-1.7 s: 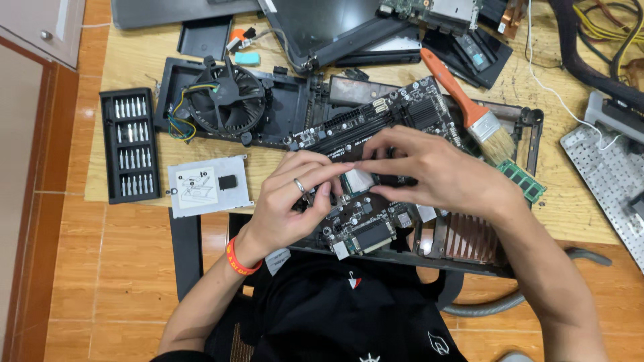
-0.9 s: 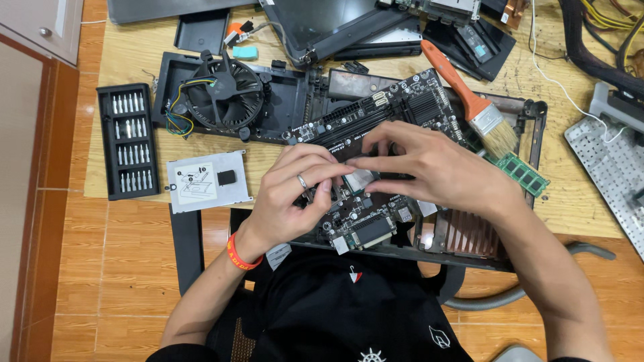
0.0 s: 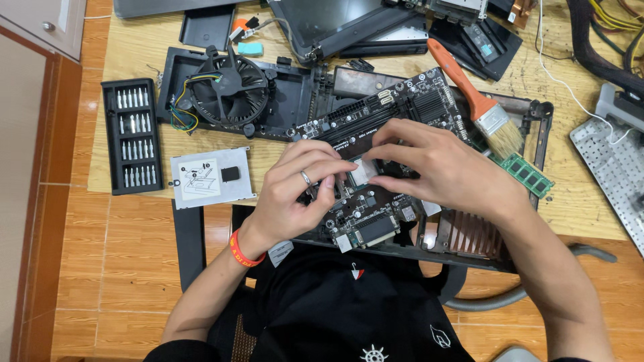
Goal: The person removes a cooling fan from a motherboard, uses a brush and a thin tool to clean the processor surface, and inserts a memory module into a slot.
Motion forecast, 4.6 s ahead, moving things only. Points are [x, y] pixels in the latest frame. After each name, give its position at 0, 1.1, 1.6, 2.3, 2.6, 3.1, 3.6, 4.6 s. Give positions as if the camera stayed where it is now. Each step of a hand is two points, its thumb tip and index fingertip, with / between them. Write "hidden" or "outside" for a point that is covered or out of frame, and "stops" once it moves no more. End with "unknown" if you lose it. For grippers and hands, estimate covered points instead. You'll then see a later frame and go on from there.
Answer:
left hand: [331, 176]/[348, 164] [310, 166]/[326, 155] [313, 190]/[332, 170] [353, 210]/[367, 189] [353, 209]/[368, 189] [350, 207]/[365, 188] [339, 200]/[349, 188] [341, 200]/[349, 185]
right hand: [377, 186]/[369, 158] [379, 184]/[369, 151] [388, 163]/[380, 151] [386, 157]/[385, 137] [383, 155]/[384, 140] [356, 166]/[338, 148] [364, 161]/[354, 145] [369, 146]/[384, 129]

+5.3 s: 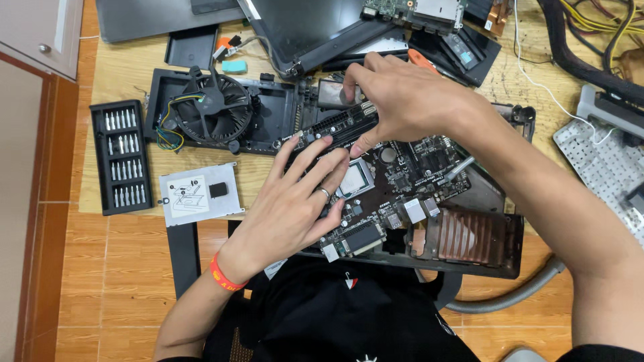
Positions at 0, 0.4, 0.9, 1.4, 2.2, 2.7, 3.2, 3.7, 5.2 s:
black motherboard: [367, 168] [367, 168] [367, 168] [367, 168] [382, 175] [386, 176] [388, 177] [385, 176] [374, 172]
green memory module: [508, 178] [508, 178] [508, 178] [508, 178] [508, 178] [508, 178] [510, 174] [572, 151] [336, 137]
left hand: [342, 207]/[344, 162] [335, 205]/[345, 158] [343, 209]/[348, 162] [358, 204]/[349, 159] [345, 193]/[346, 155] [318, 170]/[315, 132] [319, 170]/[314, 133] [300, 163]/[300, 127] [287, 173]/[287, 156]
right hand: [360, 161]/[358, 98] [360, 156]/[355, 98] [371, 136]/[364, 104] [391, 157]/[384, 114] [467, 144]/[464, 118] [447, 128]/[463, 99] [508, 197]/[521, 163] [588, 163]/[587, 146] [354, 137]/[338, 127]

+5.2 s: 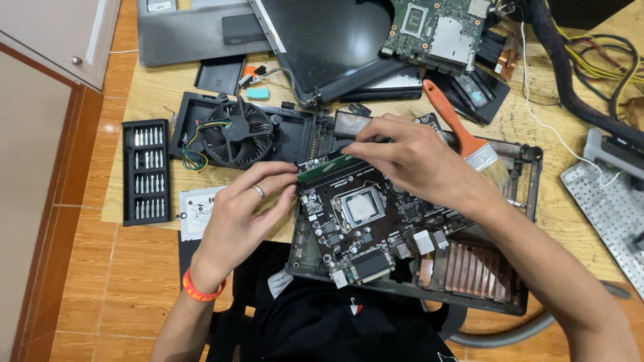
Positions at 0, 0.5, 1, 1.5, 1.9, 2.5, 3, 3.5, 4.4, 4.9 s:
green memory module: [342, 161] [341, 160] [335, 158] [360, 142] [322, 169] [342, 159] [340, 159] [340, 157] [342, 162] [343, 161]
left hand: [293, 191]/[294, 175] [297, 181]/[295, 169] [296, 191]/[291, 178] [293, 179]/[293, 160] [311, 181]/[308, 160] [293, 173]/[292, 160] [299, 182]/[295, 168] stops
right hand: [359, 160]/[344, 149] [358, 160]/[345, 142] [360, 155]/[356, 134] [362, 141]/[360, 103] [332, 179]/[318, 159] [361, 162]/[352, 148] [364, 160]/[353, 148] [379, 136]/[362, 135] [388, 152]/[381, 146] [388, 153]/[379, 144]

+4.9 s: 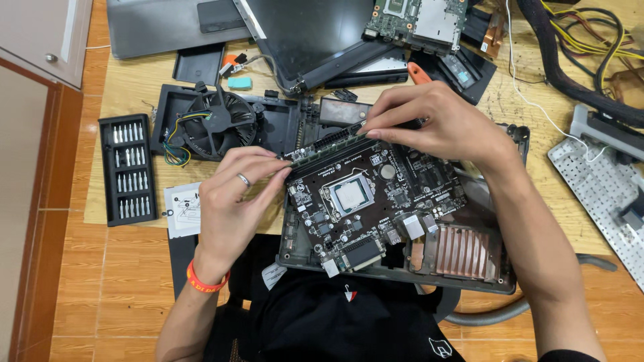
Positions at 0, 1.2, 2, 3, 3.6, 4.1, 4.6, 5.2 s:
green memory module: [330, 151] [331, 152] [332, 155] [332, 153] [339, 145] [343, 144] [341, 150] [351, 154]
left hand: [285, 173]/[285, 160] [285, 177]/[286, 163] [290, 175]/[275, 139] [295, 174]/[278, 143] [304, 167]/[302, 134] [299, 154]/[309, 139] [308, 156]/[309, 136] [314, 163]/[313, 139]
right hand: [374, 140]/[366, 132] [374, 140]/[365, 132] [368, 115]/[374, 102] [368, 138]/[367, 111] [371, 140]/[381, 108] [375, 141]/[382, 108] [371, 152]/[388, 114] [410, 149]/[412, 109]

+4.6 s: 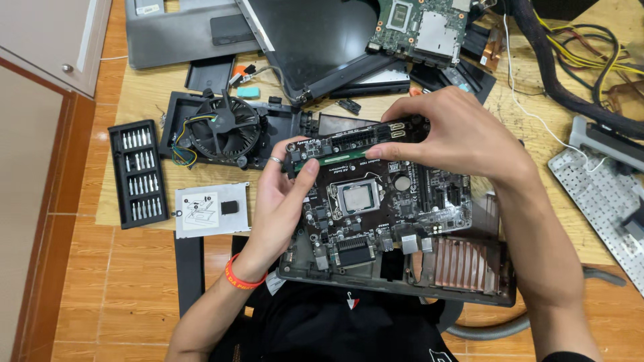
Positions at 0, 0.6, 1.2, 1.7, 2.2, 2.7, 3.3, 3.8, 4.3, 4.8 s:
black motherboard: [377, 191] [379, 193] [380, 194] [377, 193] [376, 195] [377, 199] [382, 200] stops
green memory module: [344, 158] [353, 162] [355, 162] [354, 160] [352, 160] [352, 163] [336, 171] [311, 173] [349, 166] [356, 163]
left hand: [313, 164]/[313, 144] [318, 171]/[317, 147] [320, 171]/[317, 148] [309, 164]/[318, 146] [312, 167]/[319, 152] [316, 167]/[321, 146] [323, 170]/[327, 150] [325, 172]/[328, 149] [298, 163]/[327, 143] [307, 158]/[331, 141]
right hand: [373, 161]/[389, 125] [411, 158]/[413, 120] [406, 163]/[405, 131] [403, 157]/[404, 127] [399, 161]/[401, 128] [389, 163]/[412, 133] [314, 114]/[358, 149] [319, 126]/[343, 143] [347, 95]/[360, 145] [377, 108]/[375, 136]

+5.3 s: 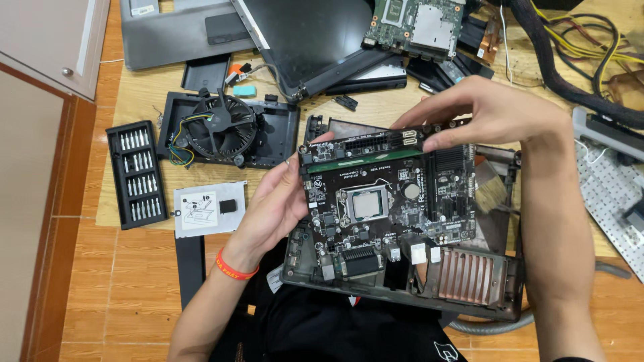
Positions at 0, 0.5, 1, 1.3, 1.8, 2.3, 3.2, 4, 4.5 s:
left hand: [296, 156]/[330, 136] [299, 160]/[330, 143] [290, 155]/[322, 155] [309, 162]/[327, 152] [309, 166]/[322, 156] [317, 168]/[324, 153] [308, 111]/[313, 137] [354, 105]/[335, 150] [354, 108]/[336, 150]
right hand: [429, 150]/[401, 124] [428, 152]/[401, 124] [428, 152]/[398, 124] [418, 153]/[395, 127] [409, 158]/[403, 139] [398, 164]/[397, 144] [400, 169]/[402, 148] [400, 171]/[403, 149] [399, 168]/[396, 145]

